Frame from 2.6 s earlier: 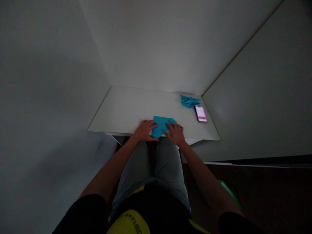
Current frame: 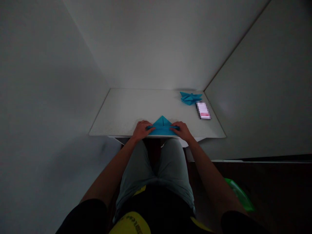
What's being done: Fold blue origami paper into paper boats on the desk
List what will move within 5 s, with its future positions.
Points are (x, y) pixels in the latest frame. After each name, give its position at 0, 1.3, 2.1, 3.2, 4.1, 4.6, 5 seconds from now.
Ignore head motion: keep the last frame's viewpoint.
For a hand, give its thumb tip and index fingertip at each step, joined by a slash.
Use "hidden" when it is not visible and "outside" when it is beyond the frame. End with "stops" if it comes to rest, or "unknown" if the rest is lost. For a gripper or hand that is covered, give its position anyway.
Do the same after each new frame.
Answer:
blue origami paper: (162, 127) (162, 124) (160, 128) (162, 135) (162, 132) (161, 137) (163, 120)
left hand: (155, 127)/(154, 127) (152, 121)/(153, 120) (150, 138)/(152, 129) (150, 134)/(149, 127) (149, 129)/(152, 128) (149, 136)/(151, 135) (153, 123)/(151, 121)
right hand: (170, 128)/(171, 128) (171, 121)/(171, 120) (170, 137)/(167, 128) (172, 135)/(171, 133) (173, 131)/(170, 129) (171, 137)/(171, 133) (174, 122)/(176, 120)

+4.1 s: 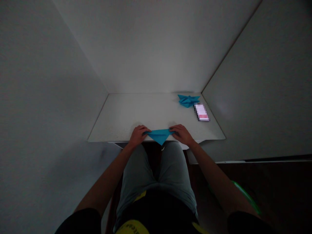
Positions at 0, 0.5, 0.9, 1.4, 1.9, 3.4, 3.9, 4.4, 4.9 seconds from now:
blue origami paper: (160, 136) (160, 141) (161, 123) (161, 122) (161, 125) stops
left hand: (148, 133)/(151, 132) (148, 140)/(150, 139) (151, 127)/(149, 125) (151, 127)/(148, 126) (153, 131)/(151, 128) (152, 131)/(151, 127) (151, 130)/(151, 127) stops
right hand: (172, 134)/(169, 132) (170, 141)/(170, 137) (172, 125)/(174, 123) (171, 130)/(170, 126) (170, 129)/(170, 125) (169, 129)/(169, 127) (168, 130)/(168, 128) stops

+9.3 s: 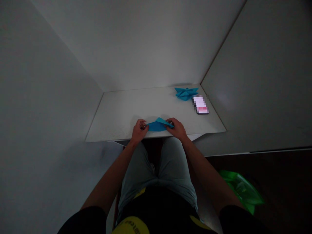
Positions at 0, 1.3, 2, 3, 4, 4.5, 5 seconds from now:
left hand: (148, 126)/(145, 123) (152, 125)/(152, 123) (150, 122)/(152, 119) (160, 130)/(157, 127) (156, 127)/(157, 121) (152, 125)/(156, 120) (156, 125)/(156, 123)
right hand: (166, 126)/(166, 122) (163, 129)/(159, 124) (163, 122)/(161, 121) (158, 124)/(161, 120) (159, 126)/(159, 119) (164, 123)/(161, 121) (160, 124)/(161, 122)

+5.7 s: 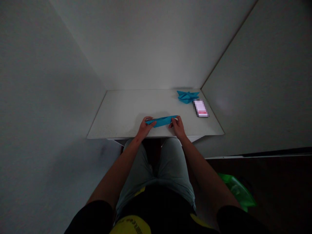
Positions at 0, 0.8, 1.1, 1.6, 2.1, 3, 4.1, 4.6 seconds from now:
blue origami paper: (162, 121) (160, 122) (160, 124) (174, 112) (182, 103) (181, 110) (155, 100) (156, 102)
left hand: (156, 121)/(153, 119) (150, 117)/(152, 123) (152, 118)/(153, 124) (148, 118)/(154, 119) (149, 118)/(156, 121) (152, 119)/(155, 123) (151, 92)/(152, 91) (155, 92)/(156, 93)
right hand: (172, 118)/(173, 119) (171, 118)/(169, 121) (171, 121)/(168, 122) (178, 120)/(178, 118) (177, 109)/(183, 103) (183, 107)/(184, 106) (154, 94)/(155, 95) (152, 97)/(156, 97)

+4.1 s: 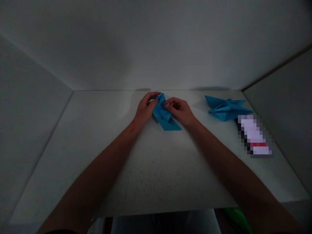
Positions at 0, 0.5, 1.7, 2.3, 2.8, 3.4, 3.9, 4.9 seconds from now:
blue origami paper: (164, 115) (167, 119) (171, 114) (168, 114) (169, 112) (171, 119) (167, 118) (168, 119)
left hand: (157, 99)/(159, 94) (165, 100)/(166, 100) (169, 109)/(169, 100) (164, 104)/(167, 99) (162, 101)/(162, 98) (167, 105)/(164, 108) (166, 106)/(163, 105) (160, 98)/(157, 103)
right hand: (164, 105)/(165, 105) (161, 110)/(166, 108) (179, 94)/(181, 103) (180, 94)/(183, 102) (175, 98)/(179, 103) (174, 97)/(177, 101) (173, 99)/(176, 105) (172, 98)/(177, 105)

